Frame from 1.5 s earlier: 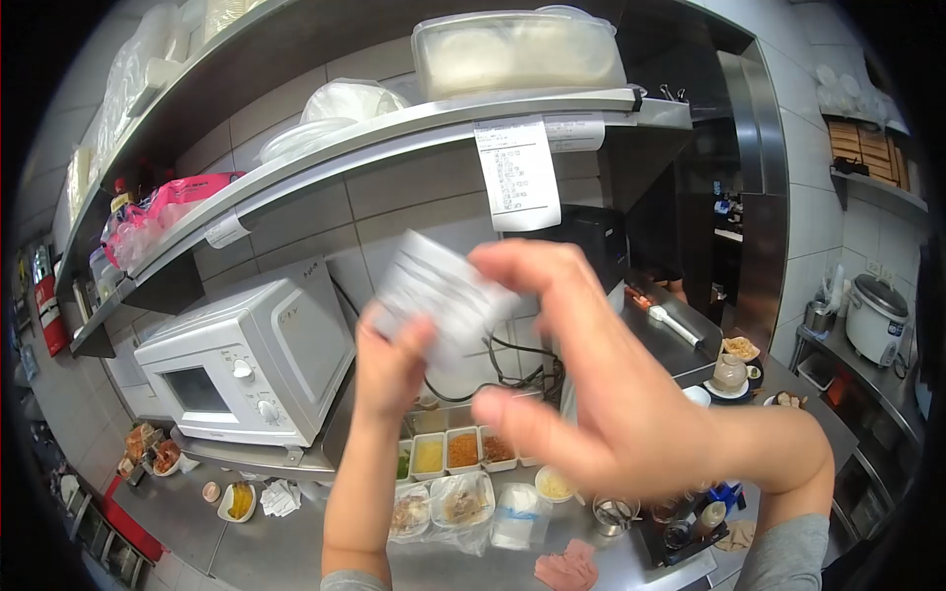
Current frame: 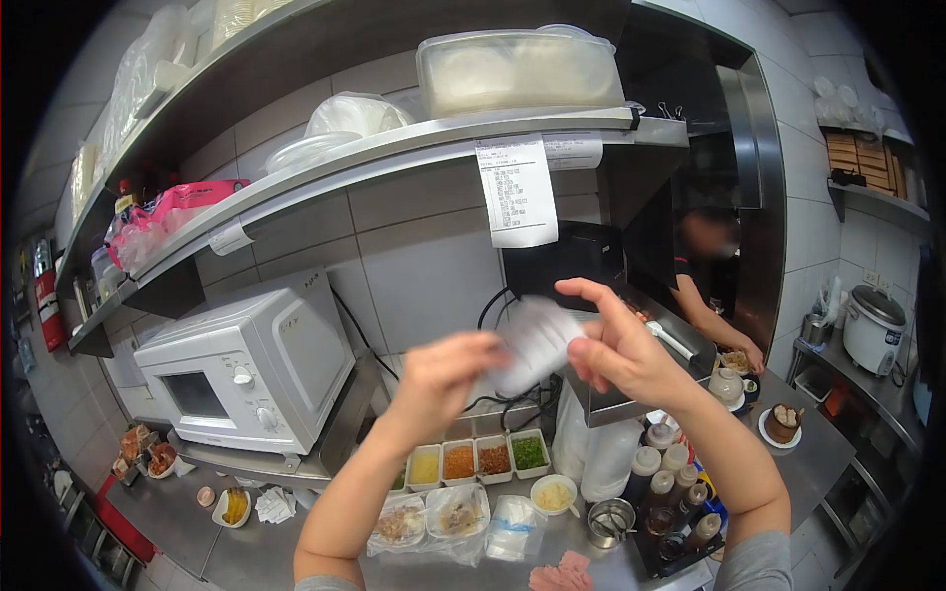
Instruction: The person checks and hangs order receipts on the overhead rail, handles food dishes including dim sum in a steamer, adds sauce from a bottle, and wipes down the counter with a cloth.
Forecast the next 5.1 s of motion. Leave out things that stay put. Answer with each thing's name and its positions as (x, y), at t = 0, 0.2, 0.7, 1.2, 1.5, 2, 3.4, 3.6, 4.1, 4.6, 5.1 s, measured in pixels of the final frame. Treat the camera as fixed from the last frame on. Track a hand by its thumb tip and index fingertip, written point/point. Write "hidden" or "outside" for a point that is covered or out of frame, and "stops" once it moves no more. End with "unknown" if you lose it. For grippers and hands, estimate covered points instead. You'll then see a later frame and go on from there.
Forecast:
short white order receipt: (532, 346) (436, 222) (431, 188) stops
curled white order receipt: (229, 239) (229, 239) (229, 239) (234, 234) (263, 221) (297, 331) (461, 428) (463, 445) (490, 419) (341, 225) (343, 209)
left hand: (485, 367)/(500, 351) (447, 260)/(437, 234) (430, 205)/(388, 175) (251, 245)/(219, 224) (278, 221)/(253, 209) (345, 330)/(349, 307) (391, 393)/(405, 388) (452, 385)/(442, 416) (458, 426)/(476, 414) (360, 246)/(342, 223) (339, 225)/(306, 221)
right hand: (573, 345)/(560, 298) (550, 381)/(543, 347) (552, 384)/(544, 368) (550, 383)/(544, 375) (550, 383)/(545, 379) (534, 387)/(532, 369) (529, 438)/(487, 443) (513, 451)/(472, 456) (512, 399)/(497, 336) (519, 388)/(511, 346) (519, 392)/(510, 359)

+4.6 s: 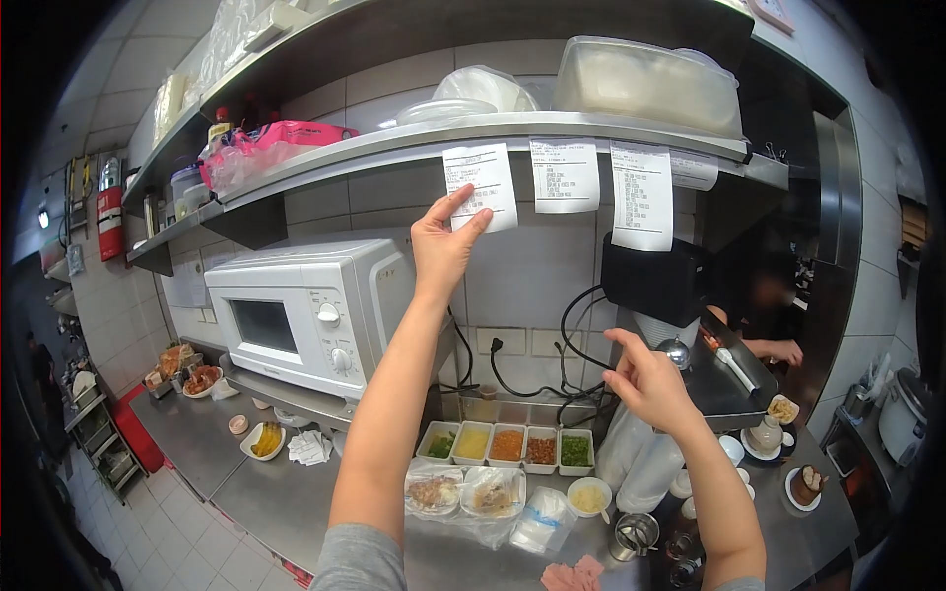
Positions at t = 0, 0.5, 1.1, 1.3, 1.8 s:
left hand: (491, 212)/(474, 187) (475, 188)/(432, 178) (453, 151)/(468, 165) (429, 192)/(455, 197) (531, 571)/(535, 560)
right hand: (610, 379)/(612, 338) (609, 382)/(608, 350) (609, 382)/(609, 367) (612, 384)/(610, 370) (571, 570)/(571, 562)

